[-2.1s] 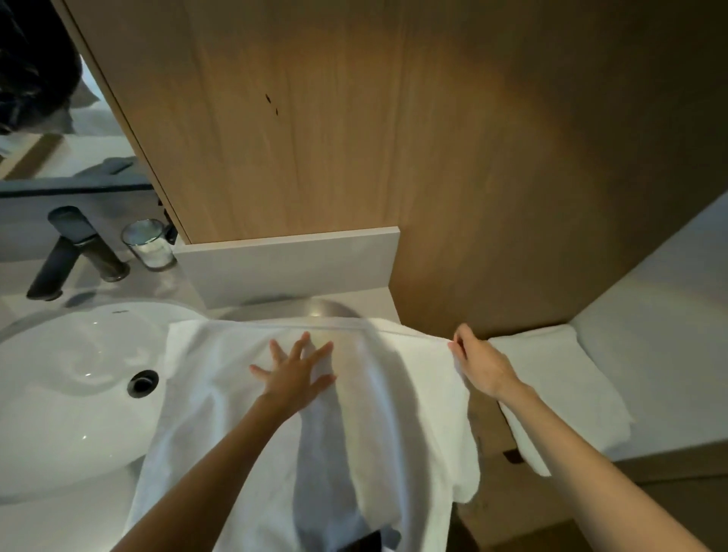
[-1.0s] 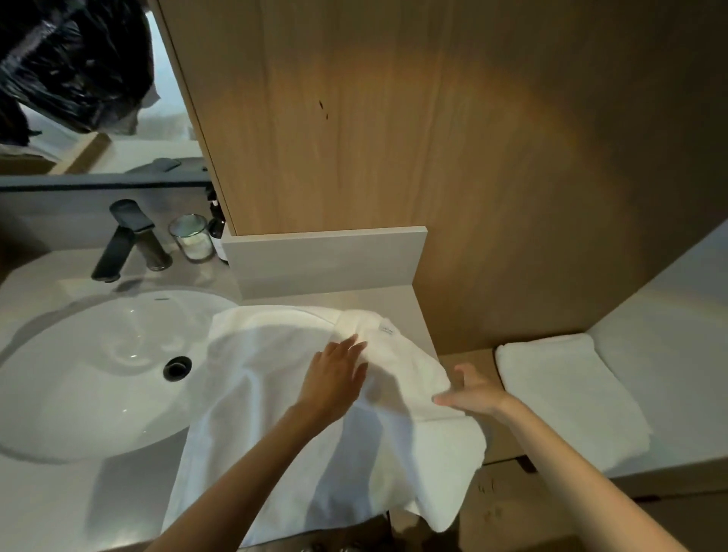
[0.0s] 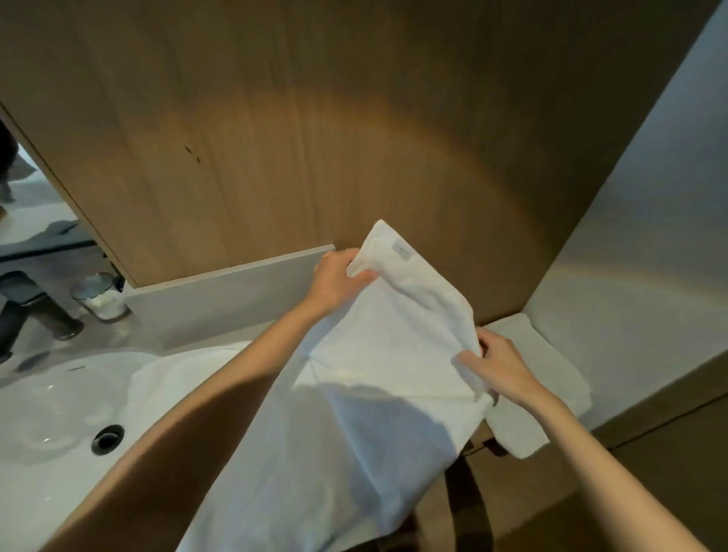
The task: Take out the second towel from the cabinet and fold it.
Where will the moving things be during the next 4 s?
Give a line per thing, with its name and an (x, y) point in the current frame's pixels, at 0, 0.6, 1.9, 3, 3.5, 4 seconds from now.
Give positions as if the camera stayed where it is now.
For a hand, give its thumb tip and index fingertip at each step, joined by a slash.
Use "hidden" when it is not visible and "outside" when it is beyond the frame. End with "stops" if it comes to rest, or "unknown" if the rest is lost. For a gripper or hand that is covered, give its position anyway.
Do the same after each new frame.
white hand towel: (336, 410) (353, 411) (251, 462) (302, 426) (302, 419) (305, 415)
left hand: (377, 269)/(368, 277) (364, 242)/(358, 233) (185, 392)/(173, 397) (257, 348)/(247, 347) (243, 349)/(258, 352) (246, 347)/(238, 343)
right hand: (458, 357)/(461, 352) (472, 344)/(496, 358) (259, 450)/(257, 419) (279, 345)/(274, 337) (265, 346)/(263, 344) (263, 349)/(264, 352)

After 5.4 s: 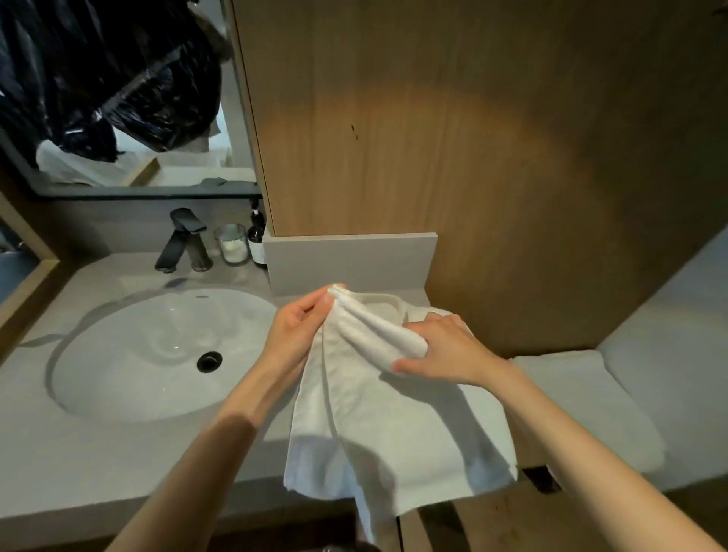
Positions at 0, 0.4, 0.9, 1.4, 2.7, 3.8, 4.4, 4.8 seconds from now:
white hand towel: (392, 404) (398, 481) outside outside (368, 441) (363, 374) (366, 381) (366, 381)
left hand: (333, 295)/(347, 290) (352, 384)/(371, 368) (385, 451)/(399, 430) outside/(341, 525) (250, 340)/(250, 335) (283, 293)/(275, 292) (350, 318)/(343, 298) (326, 310)/(314, 297)
right hand: (389, 362)/(412, 357) (494, 546)/(493, 494) outside outside (489, 341)/(484, 337) (423, 295)/(420, 287) (376, 321)/(374, 308) (417, 309)/(420, 294)

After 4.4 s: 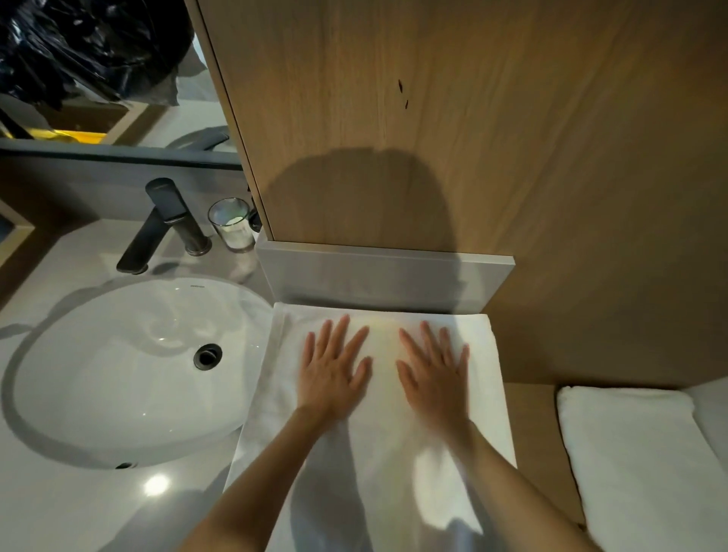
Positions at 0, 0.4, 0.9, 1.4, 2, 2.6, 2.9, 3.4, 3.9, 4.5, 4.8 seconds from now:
white hand towel: (378, 432) (378, 432) (378, 432) (378, 432) (378, 432) (378, 432) (381, 442) (345, 460) (324, 459) (318, 463) (311, 461)
left hand: (368, 357)/(364, 324) (336, 349)/(325, 316) (353, 417)/(353, 377) (318, 420)/(309, 373) (287, 530)/(290, 471) outside/(292, 509) outside/(298, 523) outside/(249, 523) outside (236, 536)/outside (244, 526)/(223, 497)
right hand: (403, 362)/(404, 337) (462, 356)/(471, 328) (414, 417)/(416, 382) (440, 439)/(442, 393) (437, 529)/(440, 477) outside outside outside/(371, 539) outside outside/(335, 551) outside/(352, 512)

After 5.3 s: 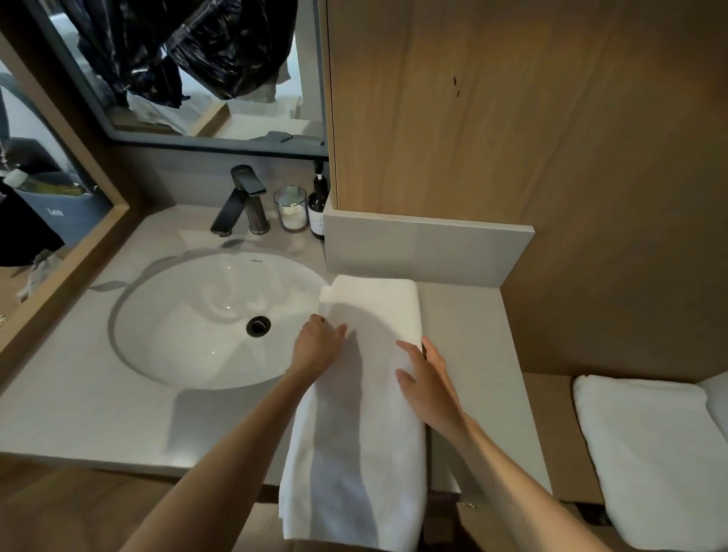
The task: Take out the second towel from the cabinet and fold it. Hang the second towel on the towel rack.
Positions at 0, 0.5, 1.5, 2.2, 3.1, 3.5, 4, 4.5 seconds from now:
white hand towel: (364, 398) (360, 386) (361, 399) (371, 458) outside outside hidden hidden
left hand: (343, 323)/(322, 322) (323, 316)/(318, 324) (326, 401)/(310, 369) (331, 469)/(313, 438) outside/(619, 516) outside unknown
right hand: (403, 368)/(400, 338) (388, 350)/(396, 317) (395, 403)/(405, 363) (404, 459)/(426, 433) outside unknown

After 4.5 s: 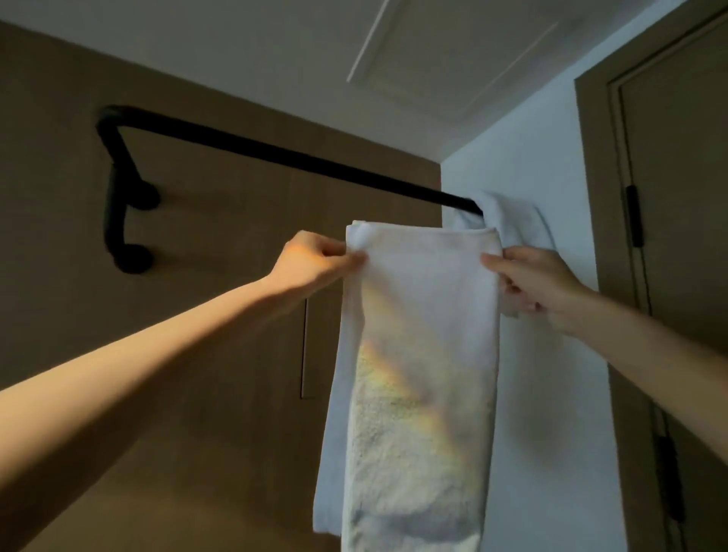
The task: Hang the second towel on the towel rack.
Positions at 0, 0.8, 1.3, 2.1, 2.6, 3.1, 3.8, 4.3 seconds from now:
white hand towel: (415, 387) (424, 252) (419, 269) (432, 269) (421, 258) (399, 224) (407, 225) (447, 231)
left hand: (365, 253)/(356, 275) (414, 160)/(411, 160) (406, 196)/(393, 160) (384, 212)/(363, 186) (379, 212)/(377, 209) (382, 263)/(369, 247) (378, 267)/(374, 255) (406, 267)/(416, 256)
right hand: (483, 257)/(488, 270) (461, 171)/(463, 167) (424, 193)/(423, 163) (401, 175)/(420, 199) (400, 202)/(397, 173) (400, 278)/(381, 237) (449, 236)/(416, 216) (477, 266)/(448, 242)

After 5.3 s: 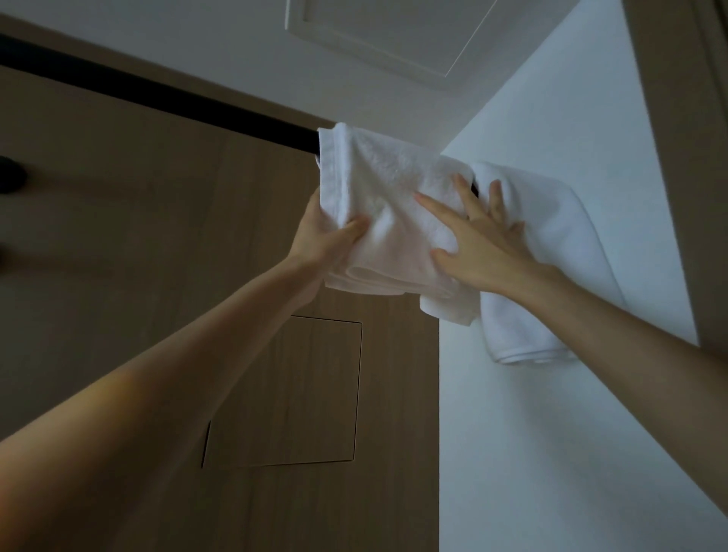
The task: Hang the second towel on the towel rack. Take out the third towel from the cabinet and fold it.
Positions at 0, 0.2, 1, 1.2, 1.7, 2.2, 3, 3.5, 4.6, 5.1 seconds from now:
white hand towel: (392, 211) (394, 211) (407, 256) (407, 256) hidden hidden hidden hidden hidden hidden
left hand: (373, 215)/(339, 187) (367, 221)/(337, 195) (233, 491)/(240, 420) outside/(111, 544) unknown
right hand: (434, 249)/(419, 192) (440, 248)/(432, 192) (341, 520)/(335, 432) outside unknown

